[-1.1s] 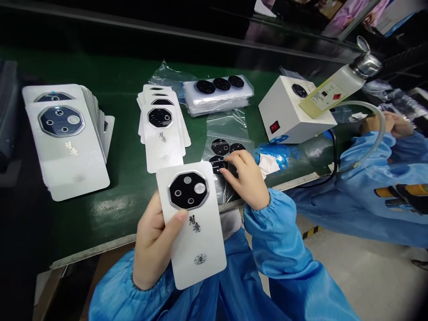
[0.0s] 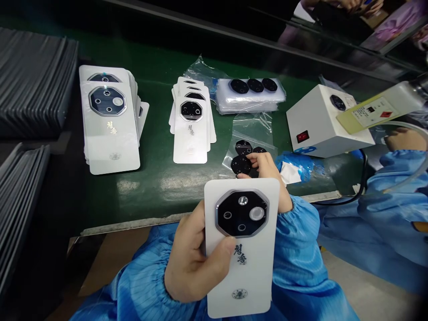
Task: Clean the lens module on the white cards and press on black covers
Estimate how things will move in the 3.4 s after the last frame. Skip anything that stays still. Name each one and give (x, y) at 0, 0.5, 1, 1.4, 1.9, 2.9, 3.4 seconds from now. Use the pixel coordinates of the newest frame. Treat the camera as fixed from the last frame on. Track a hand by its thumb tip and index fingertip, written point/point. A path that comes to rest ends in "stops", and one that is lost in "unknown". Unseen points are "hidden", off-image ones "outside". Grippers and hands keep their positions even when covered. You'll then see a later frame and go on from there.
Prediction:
white card with lens module: (240, 248) (236, 247) (236, 236) (233, 235) (231, 236) (233, 238) (235, 239)
black octagonal lens cover: (241, 165) (242, 166) (265, 202) (243, 207) (242, 210) (246, 215) (248, 217)
left hand: (232, 237)/(242, 204) (230, 227)/(236, 200) (223, 213)/(239, 194) (214, 207)/(235, 207) (219, 213)/(226, 226) (223, 218)/(226, 232) (227, 221)/(233, 232)
right hand: (240, 173)/(245, 160) (247, 170)/(248, 157) (254, 217)/(279, 179) (237, 222)/(251, 193) (239, 224)/(249, 194) (241, 230)/(254, 198) (241, 236)/(252, 200)

